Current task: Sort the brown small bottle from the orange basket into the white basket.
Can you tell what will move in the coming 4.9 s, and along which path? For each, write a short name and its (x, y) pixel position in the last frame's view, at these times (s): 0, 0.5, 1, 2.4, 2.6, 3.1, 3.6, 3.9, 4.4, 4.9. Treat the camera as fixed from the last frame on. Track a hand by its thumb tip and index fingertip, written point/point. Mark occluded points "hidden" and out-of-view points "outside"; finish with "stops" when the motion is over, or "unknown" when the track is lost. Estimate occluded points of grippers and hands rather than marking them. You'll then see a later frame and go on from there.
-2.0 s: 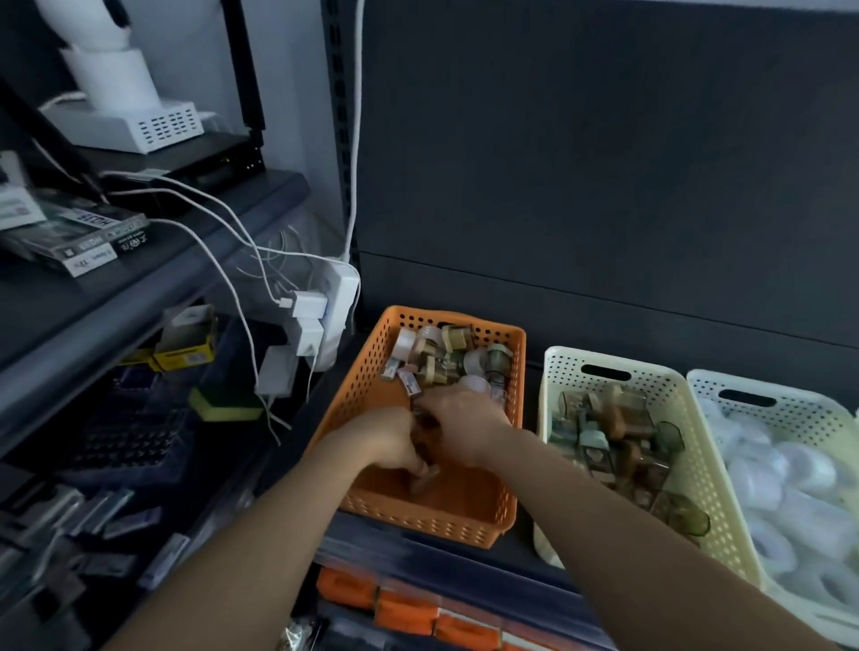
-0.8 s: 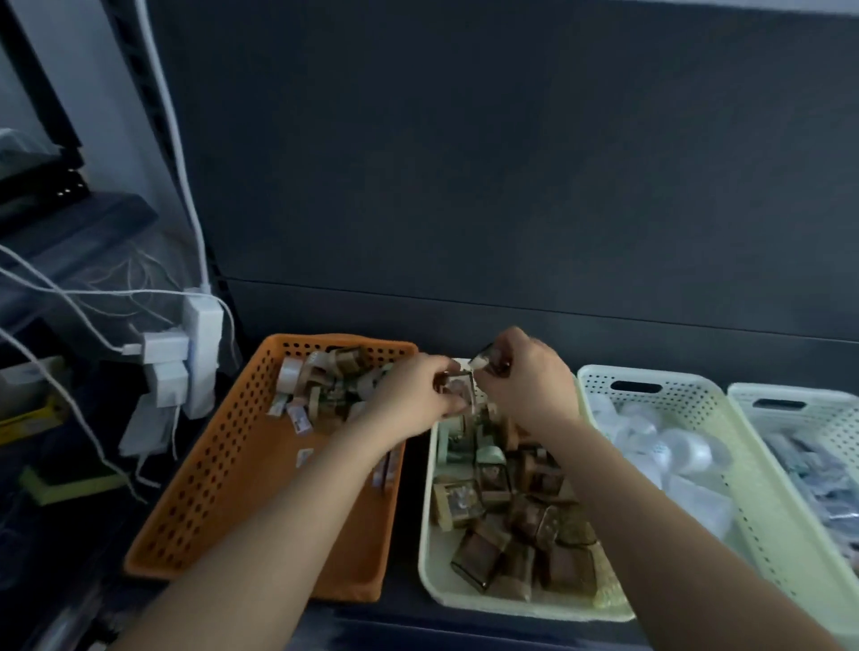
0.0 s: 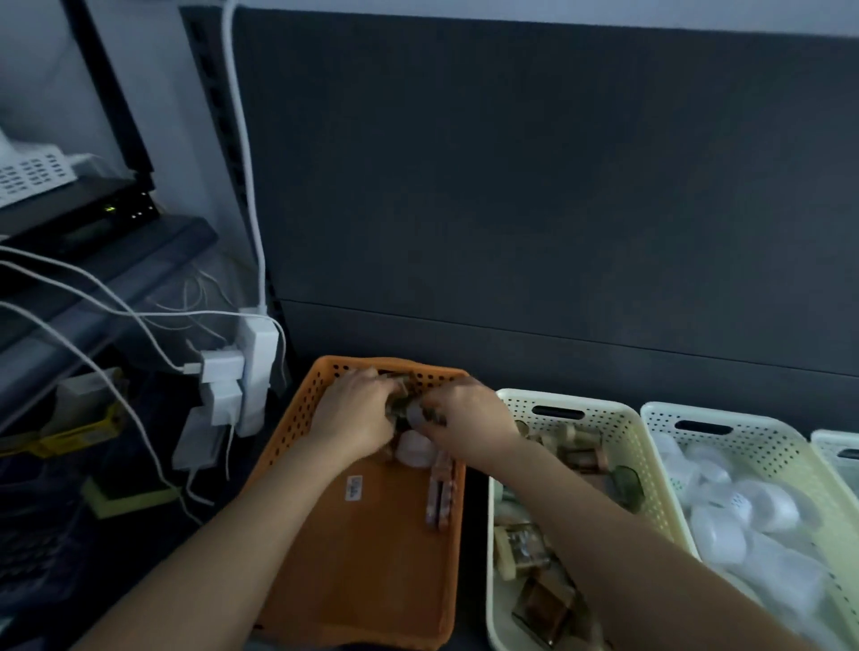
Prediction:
brown small bottle: (397, 407) (365, 418) (448, 381) hidden hidden hidden hidden hidden hidden hidden
brown small bottle with tan cap: (394, 392) (391, 399) (485, 349) hidden hidden hidden hidden hidden hidden hidden
brown small bottle: hidden hidden hidden hidden hidden (366, 398) (468, 385) (546, 486) (540, 540) hidden
brown small bottle: hidden hidden hidden (376, 447) (372, 445) (373, 423) (506, 412) (605, 510) (608, 546) hidden
left hand: (390, 410)/(401, 382) (361, 437)/(361, 428) (463, 393)/(453, 362) (343, 433)/(360, 377) (345, 424)/(369, 378) (363, 395)/(372, 373) (476, 389)/(472, 369) (556, 506)/(558, 465) (570, 562)/(537, 519) (343, 479)/(356, 457)
right hand: (425, 419)/(424, 412) (404, 406)/(392, 380) (483, 358)/(493, 331) (395, 448)/(397, 439) (385, 451)/(381, 428) (360, 438)/(376, 407) (494, 419)/(526, 372) (580, 523)/(586, 479) (581, 562)/(593, 532) (429, 476)/(429, 459)

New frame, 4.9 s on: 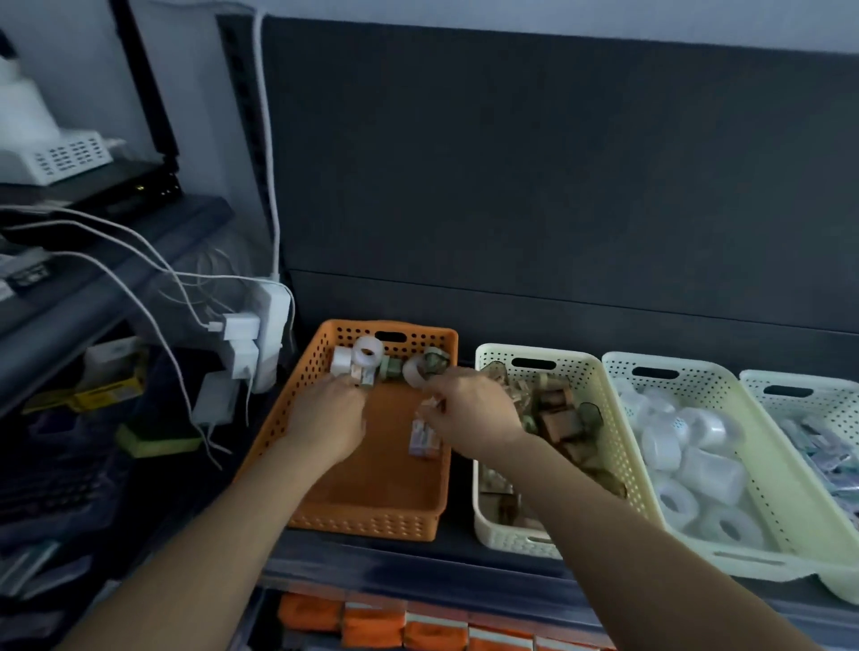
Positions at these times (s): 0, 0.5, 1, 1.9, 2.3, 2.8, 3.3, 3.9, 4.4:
white tape roll: hidden hidden hidden (482, 359) (745, 451) hidden hidden hidden hidden
white tape roll: (341, 360) (338, 360) (341, 376) (520, 344) (709, 438) hidden hidden hidden hidden
left hand: (352, 412)/(362, 397) (327, 427)/(333, 425) (351, 417)/(349, 411) (479, 377)/(483, 360) (686, 444)/(680, 425) (719, 495)/(710, 494) (553, 419)/(545, 407) (351, 383)/(365, 353) (385, 371)/(394, 361)
right hand: (425, 402)/(425, 391) (352, 389)/(324, 355) (355, 386)/(346, 369) (515, 362)/(522, 345) (706, 434)/(707, 419) (733, 477)/(740, 467) (593, 417)/(590, 410) (422, 388)/(411, 369) (425, 361)/(423, 352)

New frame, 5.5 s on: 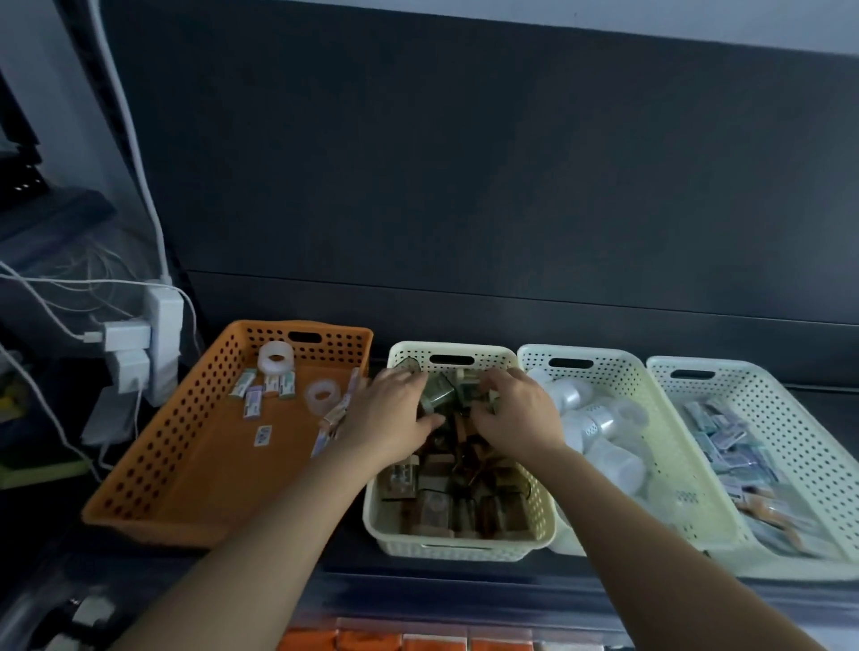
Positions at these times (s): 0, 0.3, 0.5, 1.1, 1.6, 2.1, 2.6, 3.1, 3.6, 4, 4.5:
green small bottle: (438, 392) (438, 462) hidden hidden hidden hidden hidden hidden hidden hidden hidden
green small bottle: (474, 391) (456, 395) stops
bunch of small wrapped erasers: (254, 400) (254, 400) (254, 400) hidden hidden (280, 401) (277, 395) (423, 330) (714, 375) (727, 450) hidden
bunch of small wrapped erasers: (326, 448) (326, 448) (326, 448) (326, 448) (303, 455) (295, 427) (287, 397) (440, 347) (731, 397) (739, 452) hidden
left hand: (446, 410)/(427, 368) (418, 398)/(401, 407) (309, 400)/(328, 389) (259, 429)/(289, 373) (251, 421)/(285, 383) (272, 430)/(295, 385) (274, 414)/(285, 374) (427, 352)/(429, 303) (719, 395)/(720, 348) (689, 438)/(692, 453) (581, 376)/(590, 369)
right hand: (478, 404)/(480, 389) (447, 393)/(451, 386) (380, 396)/(380, 378) (330, 439)/(320, 406) (299, 465)/(284, 423) (299, 465)/(274, 443) (276, 414)/(279, 380) (421, 366)/(442, 325) (706, 409)/(729, 367) (739, 462)/(727, 423) (636, 392)/(628, 366)

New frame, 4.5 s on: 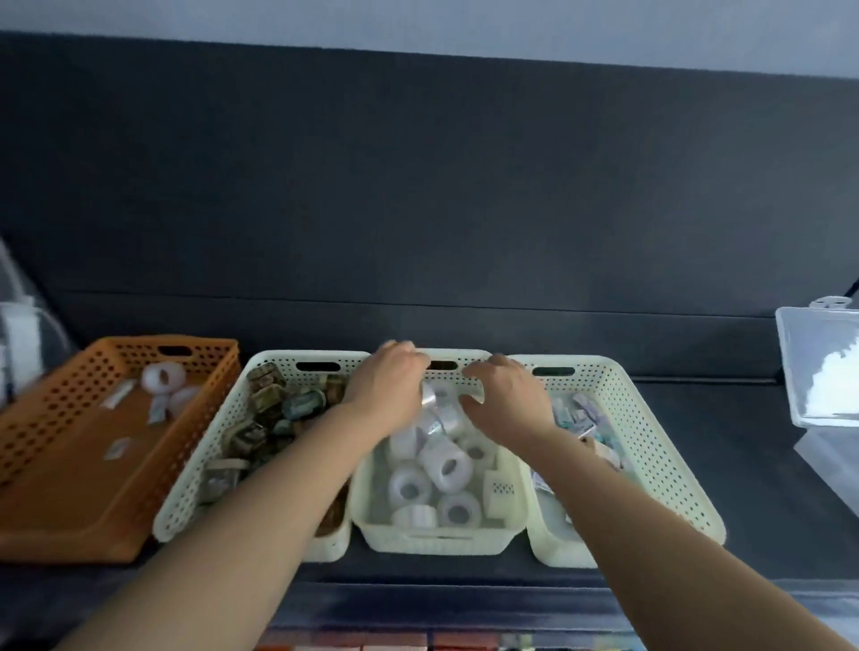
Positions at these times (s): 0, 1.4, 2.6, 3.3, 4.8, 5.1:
bunch of small wrapped erasers: (118, 393) hidden (189, 398) (143, 436) (165, 357) (281, 335)
bunch of small wrapped erasers: hidden (232, 433) (185, 512) (187, 492) (203, 354) (325, 341)
left hand: (408, 376)/(423, 369) (151, 424)/(155, 391) (161, 398)/(183, 374) (126, 446)/(122, 438) (163, 360)/(165, 323) (283, 350)/(283, 306)
right hand: (462, 388)/(462, 364) (197, 429)/(178, 395) (160, 495)/(148, 453) (155, 471)/(159, 452) (179, 360)/(178, 343) (311, 354)/(303, 331)

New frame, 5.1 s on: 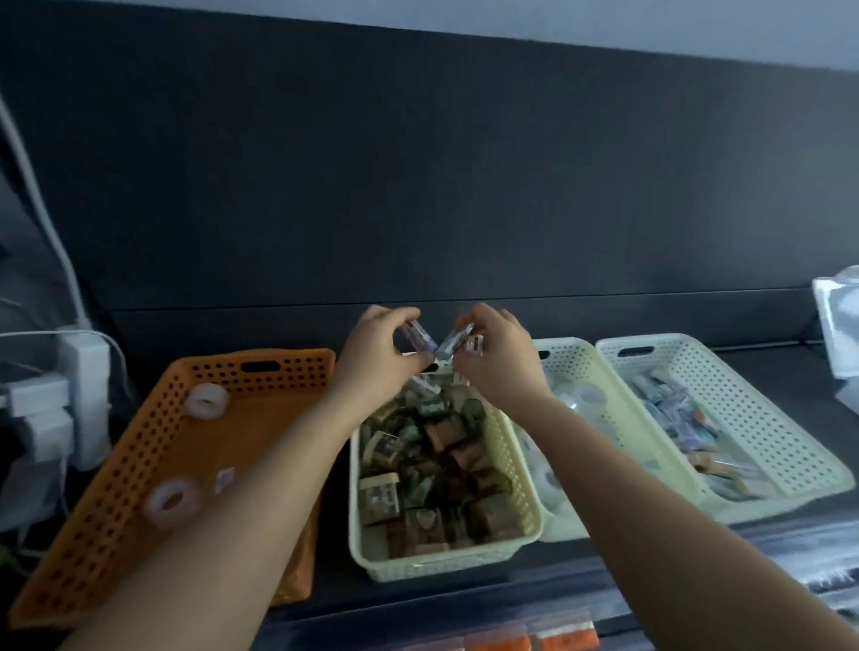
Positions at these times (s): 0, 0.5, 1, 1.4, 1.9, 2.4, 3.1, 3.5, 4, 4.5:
bunch of small wrapped erasers: (419, 338) (628, 369) (688, 423) hidden hidden hidden hidden hidden hidden hidden
bunch of small wrapped erasers: (459, 341) (670, 376) (708, 425) hidden hidden hidden hidden hidden hidden hidden
white tape roll: (207, 400) (207, 400) (207, 400) (207, 400) (207, 400) (207, 400) (194, 409) (188, 426) (280, 367) (549, 382)
white tape roll: (172, 502) (172, 502) (172, 502) (172, 502) (172, 502) hidden hidden hidden (253, 402) (512, 390)
left hand: (432, 354)/(418, 308) (650, 377)/(627, 340) (676, 419)/(675, 406) (557, 384)/(555, 369) (264, 433)/(269, 410) (175, 490)/(178, 504) (173, 481)/(178, 490) (172, 484)/(181, 485) (254, 409)/(255, 392) (510, 396)/(514, 376)
right hand: (464, 355)/(455, 332) (677, 387)/(666, 363) (715, 430)/(699, 401) (607, 390)/(600, 357) (348, 425)/(337, 398) (228, 453)/(208, 420) (206, 416)/(207, 389) (195, 414)/(189, 401) (268, 378)/(289, 356) (532, 392)/(543, 369)

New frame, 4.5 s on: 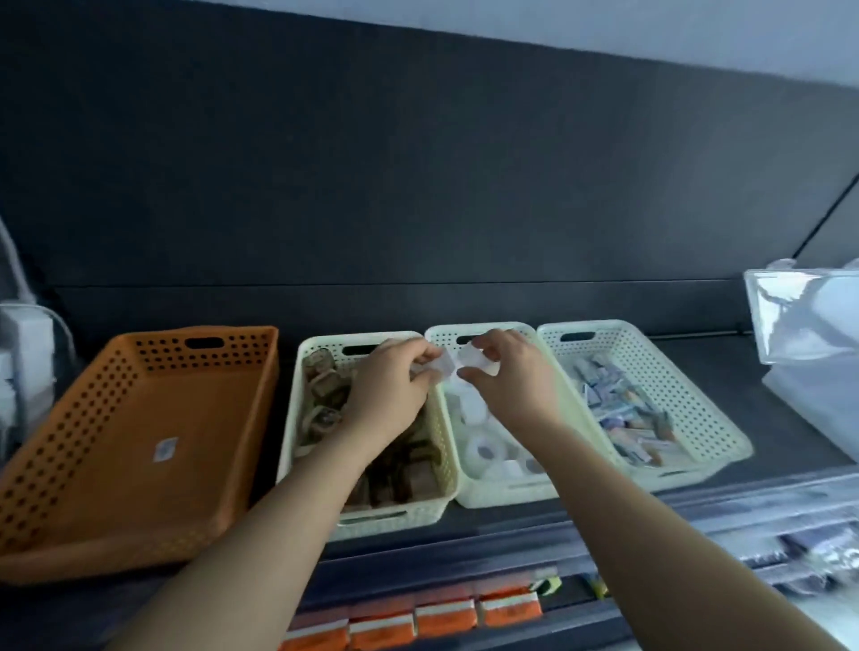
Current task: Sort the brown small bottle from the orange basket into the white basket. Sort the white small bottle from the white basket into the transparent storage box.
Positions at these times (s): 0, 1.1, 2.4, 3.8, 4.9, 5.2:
white perforated basket of erasers: (638, 403) (638, 403) (741, 387) (804, 386) stops
small teal and white eraser: hidden hidden hidden (753, 388) (808, 376) (807, 376)
small teal and white eraser: hidden hidden hidden (760, 384) (828, 372) (823, 376)
left hand: (438, 370)/(442, 352) (634, 407)/(611, 399) (705, 388)/(692, 363) (750, 393)/(752, 385) (819, 362)/(799, 354) (811, 363)/(795, 355)
right hand: (461, 367)/(473, 346) (661, 395)/(668, 379) (855, 419)/(849, 417) (778, 389)/(757, 380) (827, 358)/(819, 356) (818, 364)/(812, 363)

